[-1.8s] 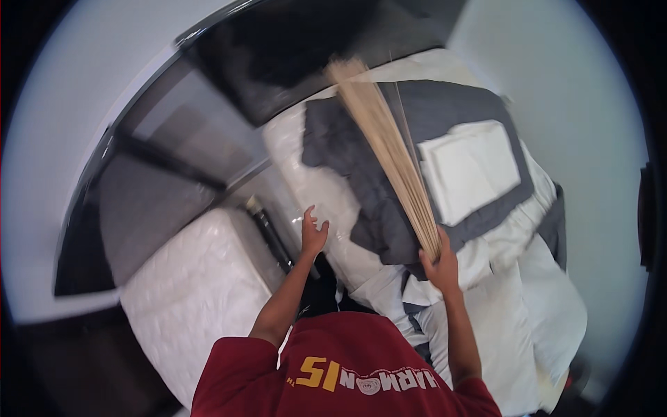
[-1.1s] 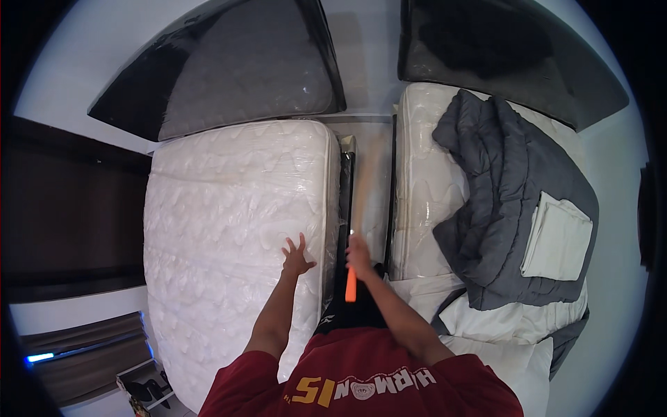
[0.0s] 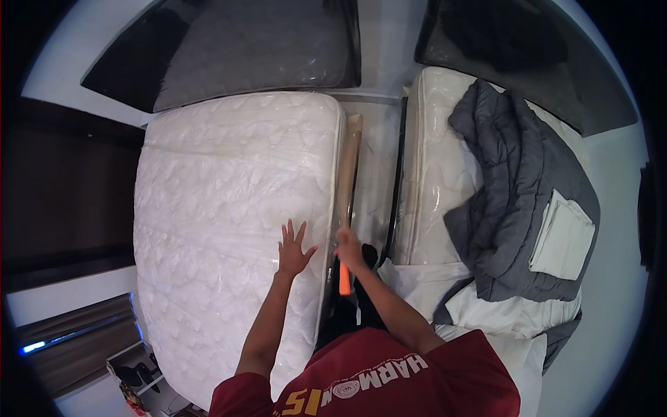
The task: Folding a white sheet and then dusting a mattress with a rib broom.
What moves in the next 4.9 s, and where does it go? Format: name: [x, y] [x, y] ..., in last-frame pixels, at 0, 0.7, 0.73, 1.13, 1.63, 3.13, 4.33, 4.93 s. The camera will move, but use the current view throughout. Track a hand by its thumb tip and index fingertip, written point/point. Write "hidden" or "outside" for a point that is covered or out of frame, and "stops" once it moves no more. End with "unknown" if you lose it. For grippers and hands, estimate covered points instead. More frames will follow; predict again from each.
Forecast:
rib broom with orange handle: [346, 203] [339, 241] [341, 239] [338, 232] [378, 213] [345, 260] [345, 260] [337, 273]
left hand: [317, 251]/[305, 222] [306, 279]/[295, 245] [305, 279]/[293, 246] [306, 279]/[295, 245] [305, 279]/[292, 247] [308, 312]/[300, 287] unknown
right hand: [347, 231]/[346, 227] [337, 263]/[340, 258] [343, 266]/[346, 259] [336, 257]/[340, 245] [365, 245]/[367, 236] [346, 291]/[349, 283] [347, 298]/[351, 287] [342, 303]/[343, 296]

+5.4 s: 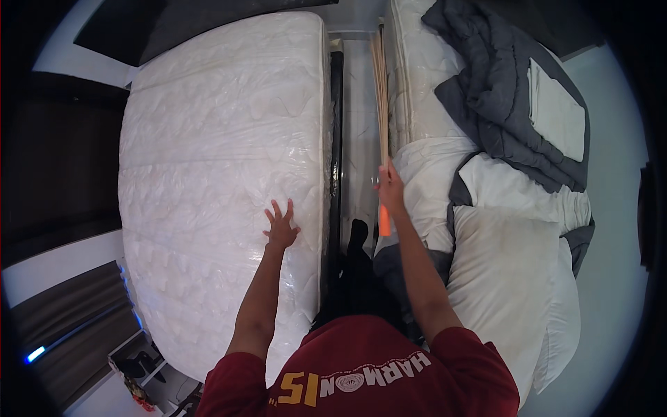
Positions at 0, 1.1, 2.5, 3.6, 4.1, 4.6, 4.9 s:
rib broom with orange handle: [382, 130] [381, 157] [355, 167] [329, 197] [336, 204] [334, 209] [330, 213]
left hand: [300, 232]/[290, 201] [300, 235]/[291, 204] [301, 234]/[293, 202] [301, 232]/[290, 202] [302, 244]/[295, 218] [304, 258]/[299, 224] [304, 257]/[301, 223]
right hand: [378, 171]/[380, 162] [368, 189]/[373, 180] [344, 204]/[351, 192] [335, 231]/[335, 234] [332, 235]/[334, 235] [342, 250]/[343, 249] [338, 249]/[338, 249]

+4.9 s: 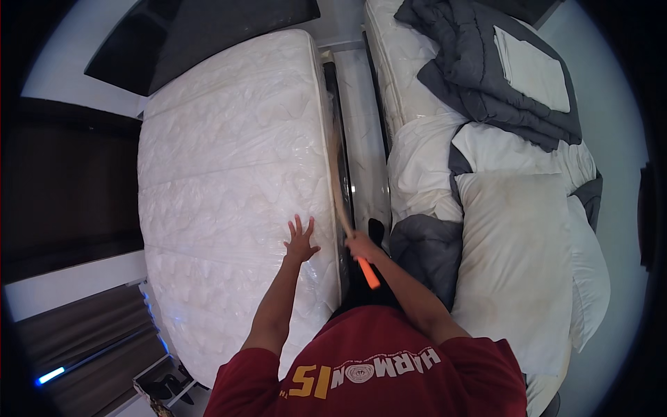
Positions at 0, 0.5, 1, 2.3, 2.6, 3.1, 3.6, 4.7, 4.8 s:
rib broom with orange handle: [339, 203] [354, 206] [375, 205] [368, 161] [275, 197] [316, 119] [290, 209] [347, 72] [342, 63]
right hand: [351, 237]/[352, 238] [356, 245]/[356, 244] [354, 245]/[354, 244] [386, 204]/[390, 205] [338, 230]/[343, 224] [361, 154]/[367, 154] [332, 184]/[340, 178] [367, 105]/[373, 110] [370, 101]/[375, 105]

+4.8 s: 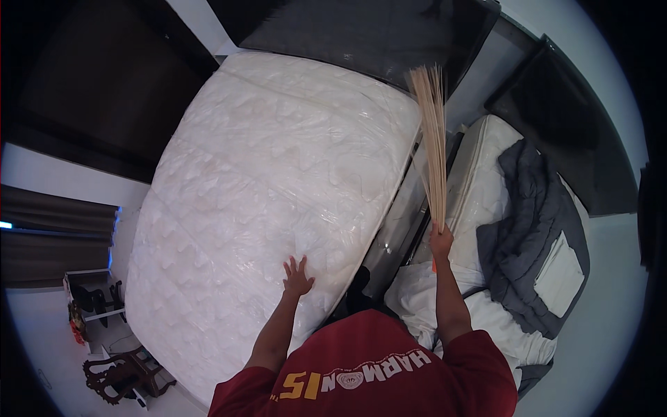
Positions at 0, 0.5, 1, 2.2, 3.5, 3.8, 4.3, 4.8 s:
rib broom with orange handle: [436, 170] [306, 251] [316, 205] [303, 256] [299, 236] [262, 317] [281, 265] [259, 273]
left hand: [315, 280]/[304, 256] [313, 294]/[306, 270] [313, 303]/[295, 281] [316, 302]/[298, 280] unknown
right hand: [433, 222]/[432, 224] [371, 272]/[355, 258] [368, 247]/[358, 230] [371, 278]/[353, 265] [327, 277]/[319, 260] [321, 325]/[304, 316] [316, 304]/[308, 287] [330, 297]/[313, 286]

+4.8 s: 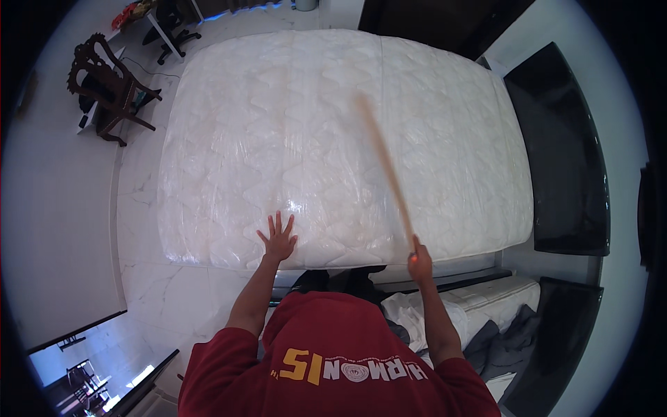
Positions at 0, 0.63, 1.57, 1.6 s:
rib broom with orange handle: [392, 179] [347, 184] [349, 181] [360, 178]
right hand: [412, 254]/[416, 235] [350, 252]/[359, 231] [362, 235]/[360, 233] [371, 232]/[369, 232]

